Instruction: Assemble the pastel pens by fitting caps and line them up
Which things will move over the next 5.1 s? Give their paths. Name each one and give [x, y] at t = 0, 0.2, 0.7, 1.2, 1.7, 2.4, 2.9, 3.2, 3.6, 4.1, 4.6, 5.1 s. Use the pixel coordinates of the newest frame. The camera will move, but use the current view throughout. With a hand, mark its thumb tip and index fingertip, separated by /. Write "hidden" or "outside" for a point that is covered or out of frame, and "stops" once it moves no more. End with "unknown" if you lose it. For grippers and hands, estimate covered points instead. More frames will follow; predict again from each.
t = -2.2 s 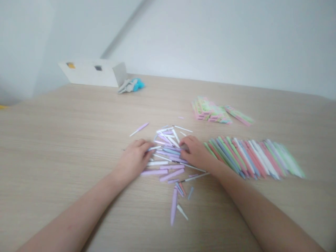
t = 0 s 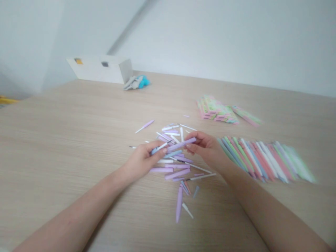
blue pen tip section with white refill: [155, 150] [155, 151] [154, 151] [154, 152] [156, 137] [159, 140] [161, 142] [163, 142] [165, 147] [167, 154] [163, 158] [167, 160]
blue pen barrel: [173, 153] [173, 153] [173, 153] [173, 153] [173, 153] [173, 153] [169, 155] [175, 146] [197, 149] [198, 151] [188, 157] [183, 160]
purple pen barrel: [182, 144] [183, 145] [184, 144] [180, 146] [188, 139] [187, 148] hidden hidden hidden hidden hidden hidden
left hand: [168, 151]/[171, 152] [168, 152]/[171, 152] [167, 154]/[167, 159] [168, 154]/[169, 155] [158, 138]/[162, 139] [161, 142]/[164, 147] [162, 144]/[166, 147] [163, 145]/[167, 147] [166, 150]/[170, 150] [169, 157]/[173, 157] [170, 160]/[176, 159] [167, 164]/[180, 156]
right hand: [186, 146]/[186, 142] [185, 148]/[186, 144] [189, 144]/[186, 143] [186, 145]/[182, 144] [193, 141]/[191, 138] [184, 149]/[180, 147] [176, 157]/[173, 154] [182, 149]/[180, 149] [188, 150]/[189, 149] [191, 153]/[190, 149] [183, 160]/[182, 155] [181, 164]/[178, 158]

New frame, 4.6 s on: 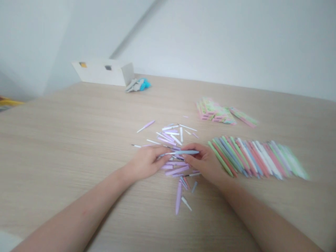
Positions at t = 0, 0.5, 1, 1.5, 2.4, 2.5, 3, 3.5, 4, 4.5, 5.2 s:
blue pen barrel: [187, 152] [182, 155] [182, 157] [178, 160] [176, 157] stops
right hand: [182, 156]/[181, 152] [180, 160]/[178, 155] [179, 162]/[178, 158] [179, 160]/[180, 169] [182, 156]/[186, 166] [182, 155]/[187, 168] [182, 158]/[181, 153] [182, 154]/[186, 166] [183, 157]/[181, 154] [183, 154]/[188, 167] [182, 157]/[181, 162]

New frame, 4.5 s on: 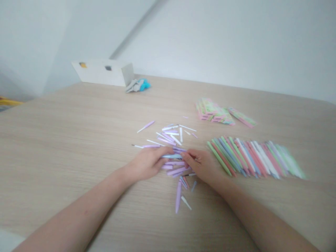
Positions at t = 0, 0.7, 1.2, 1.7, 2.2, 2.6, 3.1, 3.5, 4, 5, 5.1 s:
blue pen tip section with white refill: [164, 156] [164, 157] [165, 157] [164, 155] [162, 150] hidden hidden hidden hidden [132, 152] [132, 152]
blue pen barrel: [176, 156] [176, 156] [175, 157] [177, 155] [174, 148] [160, 135] [147, 133] [142, 134] [148, 138] stops
left hand: [166, 159]/[175, 153] [166, 159]/[173, 154] [166, 159]/[174, 154] [167, 157]/[172, 154] [165, 153]/[170, 149] [151, 140]/[153, 139] [142, 138]/[142, 137] [136, 139]/[138, 136] [144, 141]/[147, 139] [167, 154]/[172, 147] [168, 154]/[172, 146]
right hand: [182, 154]/[187, 166] [182, 157]/[181, 162] [182, 156]/[184, 167] [182, 158]/[179, 156] [186, 152]/[183, 147] [178, 163]/[175, 163] [178, 164]/[177, 163] [179, 163]/[179, 164] [186, 151]/[185, 152] [184, 152]/[184, 148] [184, 152]/[183, 147]

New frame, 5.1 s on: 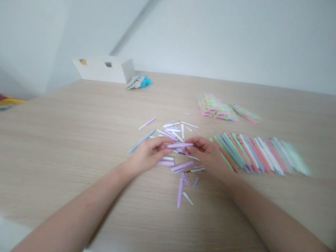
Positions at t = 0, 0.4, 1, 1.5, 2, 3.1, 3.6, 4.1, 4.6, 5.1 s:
purple pen barrel: [180, 145] [179, 146] [178, 146] [171, 144] [170, 143] [171, 145] [172, 150] [172, 155] [170, 154] [167, 150]
left hand: [170, 150]/[173, 142] [169, 149]/[177, 145] [170, 149]/[176, 144] [168, 146]/[172, 142] [167, 145]/[170, 141] [168, 146]/[171, 144] [171, 149]/[172, 151] [175, 159]/[178, 157] [177, 160]/[180, 159] [174, 155]/[174, 156]
right hand: [186, 148]/[185, 143] [187, 147]/[184, 143] [187, 149]/[184, 145] [200, 161]/[197, 164] [198, 165]/[197, 168] [204, 173]/[202, 178] [190, 162]/[189, 163] [185, 158]/[186, 159] [180, 162]/[179, 161] [182, 154]/[184, 155]

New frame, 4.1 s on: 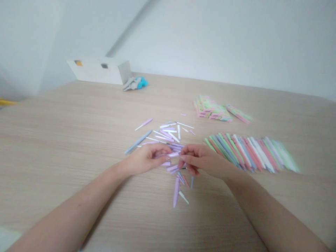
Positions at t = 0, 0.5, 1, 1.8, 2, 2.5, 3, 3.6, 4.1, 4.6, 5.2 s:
purple pen barrel: [167, 155] [165, 155] [163, 151] [163, 152] [163, 150] [162, 150] [163, 150] [164, 152] [164, 153] [165, 154] [161, 150]
small purple pen clicker: [180, 158] [176, 162] [178, 158] [176, 151] [175, 150] [160, 228] [166, 187] hidden hidden [176, 165] [182, 154]
right hand: [180, 158]/[181, 159] [175, 161]/[175, 161] [177, 154]/[179, 155] [177, 155]/[176, 152] [178, 150]/[178, 148] [164, 227]/[162, 245] [168, 187]/[165, 193] [191, 166]/[189, 171] [195, 205]/[188, 210] [178, 168]/[177, 174] [180, 149]/[180, 157]

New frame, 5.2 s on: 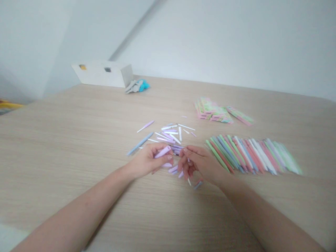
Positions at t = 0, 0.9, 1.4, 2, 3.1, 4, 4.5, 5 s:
purple pen barrel: [163, 152] [161, 149] [161, 148] [160, 147] [162, 149] [169, 155] stops
small purple pen clicker: [184, 155] [185, 155] [180, 152] [179, 152] [176, 155] stops
left hand: [173, 158]/[172, 158] [172, 154]/[170, 154] [173, 154]/[169, 153] [172, 152]/[169, 152] [173, 155]/[171, 156] [171, 155]/[176, 156] stops
right hand: [181, 151]/[181, 158] [185, 145]/[184, 154] [183, 153]/[181, 152] [183, 153]/[182, 153] [178, 155]/[177, 158] [180, 155]/[180, 156] [181, 154]/[176, 155] [178, 156]/[176, 156]

